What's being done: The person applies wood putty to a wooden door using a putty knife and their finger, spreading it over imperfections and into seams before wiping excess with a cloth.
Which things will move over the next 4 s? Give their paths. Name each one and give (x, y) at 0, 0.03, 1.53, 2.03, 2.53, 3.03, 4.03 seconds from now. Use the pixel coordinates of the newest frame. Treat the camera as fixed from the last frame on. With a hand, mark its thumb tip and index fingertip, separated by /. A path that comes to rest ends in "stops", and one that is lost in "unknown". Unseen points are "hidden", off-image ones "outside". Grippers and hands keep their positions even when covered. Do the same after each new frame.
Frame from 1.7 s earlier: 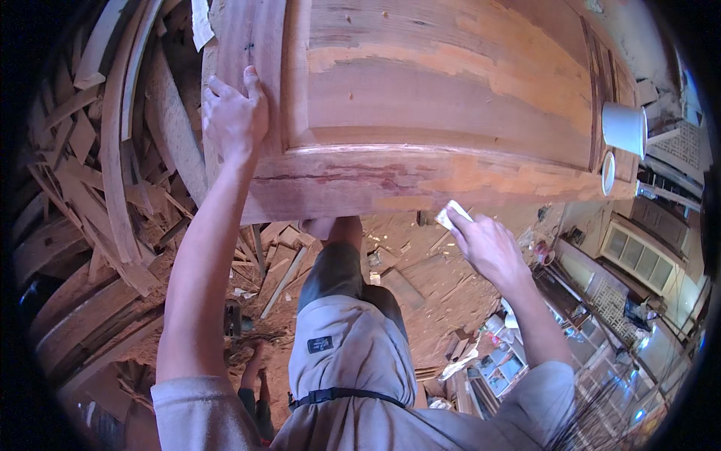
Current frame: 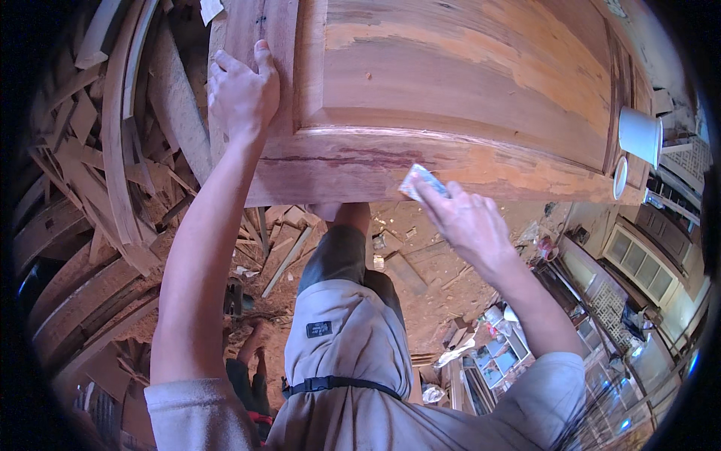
metal putty knife: (425, 188) (434, 189) (388, 189) (482, 180) (432, 183) (450, 177) (468, 217)
right hand: (430, 208)/(420, 178) (437, 208)/(429, 179) (390, 205)/(395, 171) (480, 194)/(482, 171) (428, 194)/(440, 167) (441, 188)/(454, 163) (461, 210)/(468, 183)

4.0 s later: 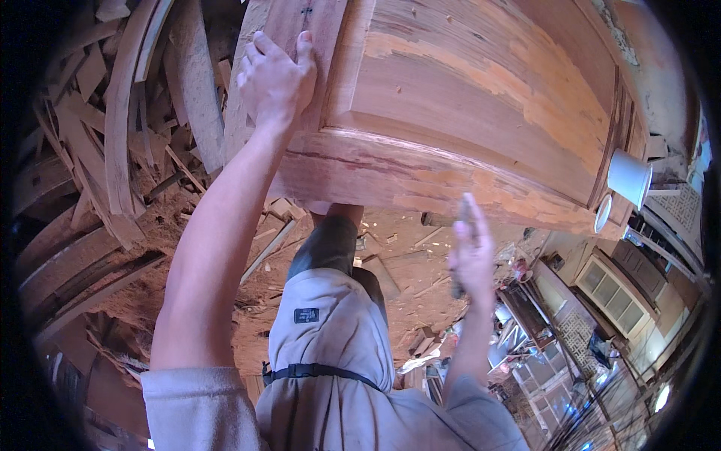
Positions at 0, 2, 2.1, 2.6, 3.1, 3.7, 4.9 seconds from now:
metal putty knife: (463, 231) (357, 170) (370, 172) (463, 192) (407, 191) (377, 199) (391, 183)
right hand: (459, 224)/(467, 200) (360, 190)/(360, 160) (375, 189)/(374, 159) (465, 206)/(465, 183) (394, 205)/(414, 179) (371, 215)/(387, 186) (393, 202)/(388, 174)

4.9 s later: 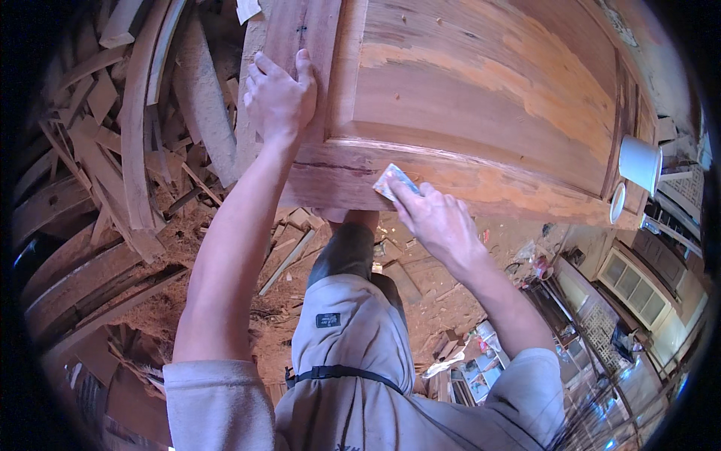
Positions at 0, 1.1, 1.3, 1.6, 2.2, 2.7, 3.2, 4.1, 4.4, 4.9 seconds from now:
metal putty knife: (399, 187) (508, 226) (503, 223) (502, 221) (498, 281) (527, 222) (518, 224) (650, 188) (650, 185) (658, 177)
left hand: (303, 53)/(256, 56) (286, 53)/(240, 57) (284, 51)/(241, 56) (283, 52)/(241, 56) (269, 52)/(227, 52) (330, 243)/(312, 234) (392, 230)/(378, 227) (475, 228)/(467, 228) (485, 229)/(478, 227) (483, 240)/(479, 241)
right hand: (402, 206)/(396, 179) (521, 225)/(505, 228) (517, 220)/(503, 222) (505, 220)/(491, 224) (500, 276)/(496, 273) (535, 221)/(534, 226) (530, 218)/(524, 222) (644, 198)/(652, 186) (647, 201)/(652, 187) (657, 190)/(661, 180)

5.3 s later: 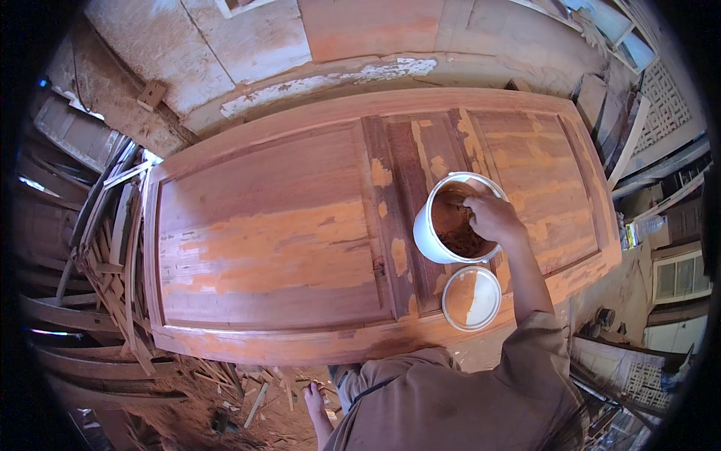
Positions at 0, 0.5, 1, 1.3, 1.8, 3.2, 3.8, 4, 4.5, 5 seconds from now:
metal putty knife: (464, 206) (476, 209) (477, 207) (464, 205) (473, 217) (369, 263) (274, 288) (278, 289) (274, 267) (277, 282)
left hand: (311, 382)/(315, 383) (312, 383)/(317, 382) (319, 387)/(323, 386) (322, 384)/(327, 383) (321, 386)/(324, 385) (252, 381)/(253, 384) (246, 367)/(251, 369) (242, 365)/(249, 366) (242, 359)/(249, 362) (238, 375)/(242, 374)
right hand: (476, 217)/(473, 209) (482, 222)/(477, 213) (485, 218)/(477, 207) (474, 223)/(470, 214) (480, 223)/(473, 213) (372, 288)/(372, 273) (294, 295)/(276, 289) (291, 292)/(277, 287) (277, 267)/(279, 269) (283, 281)/(274, 282)

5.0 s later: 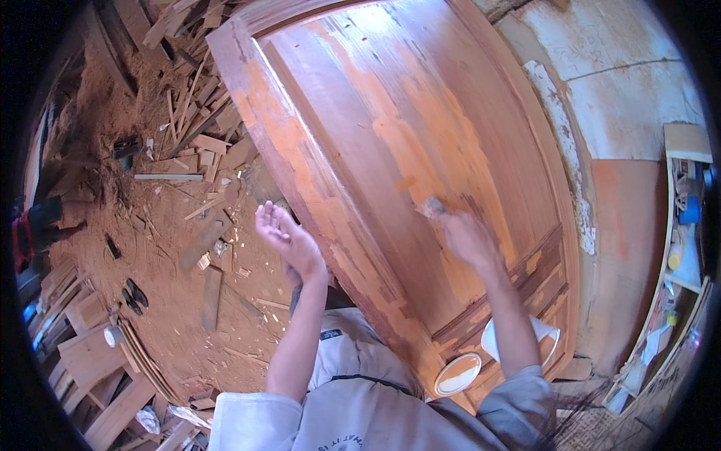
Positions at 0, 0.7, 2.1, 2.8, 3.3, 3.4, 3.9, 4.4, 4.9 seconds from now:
metal putty knife: (435, 211) (426, 210) (412, 201) (440, 243) (450, 242) (469, 258) (446, 340) (448, 336) (435, 267)
left hand: (277, 211)/(269, 204) outside (306, 326)/(305, 305) (268, 301)/(270, 299) (278, 301)/(281, 298) (273, 302)/(276, 300) (270, 279)/(272, 281) (280, 309)/(274, 307) (280, 287)/(276, 283)
right hand: (443, 221)/(431, 205) (436, 232)/(430, 212) (431, 214)/(423, 208) (435, 263)/(440, 243) (459, 253)/(450, 242) (474, 262)/(465, 250) (459, 341)/(441, 327) (456, 332)/(452, 318) (420, 282)/(440, 269)

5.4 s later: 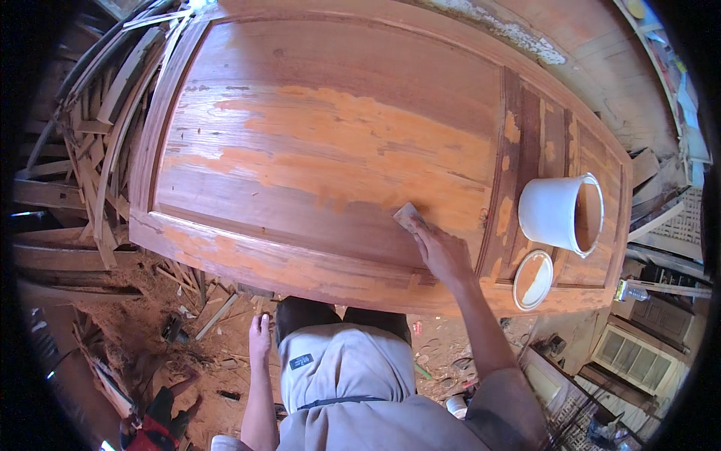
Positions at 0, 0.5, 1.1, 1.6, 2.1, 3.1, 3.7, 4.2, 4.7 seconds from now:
metal putty knife: (411, 221) (422, 221) (430, 217) (412, 227) (422, 213) (427, 215) (427, 337) (432, 313) (439, 261)
left hand: (264, 316)/(268, 316) (259, 321)/(261, 322) (254, 321)/(257, 319) (249, 318)/(252, 318) (251, 318)/(255, 318) (252, 328)/(255, 328) (256, 301)/(257, 300) (259, 285)/(256, 285) (262, 300)/(262, 298)
right hand: (422, 241)/(419, 220) (418, 240)/(421, 219) (438, 231)/(433, 217) (409, 242)/(417, 215) (427, 225)/(421, 214) (428, 224)/(427, 215) (439, 330)/(424, 331) (433, 315)/(429, 316) (427, 286)/(442, 260)

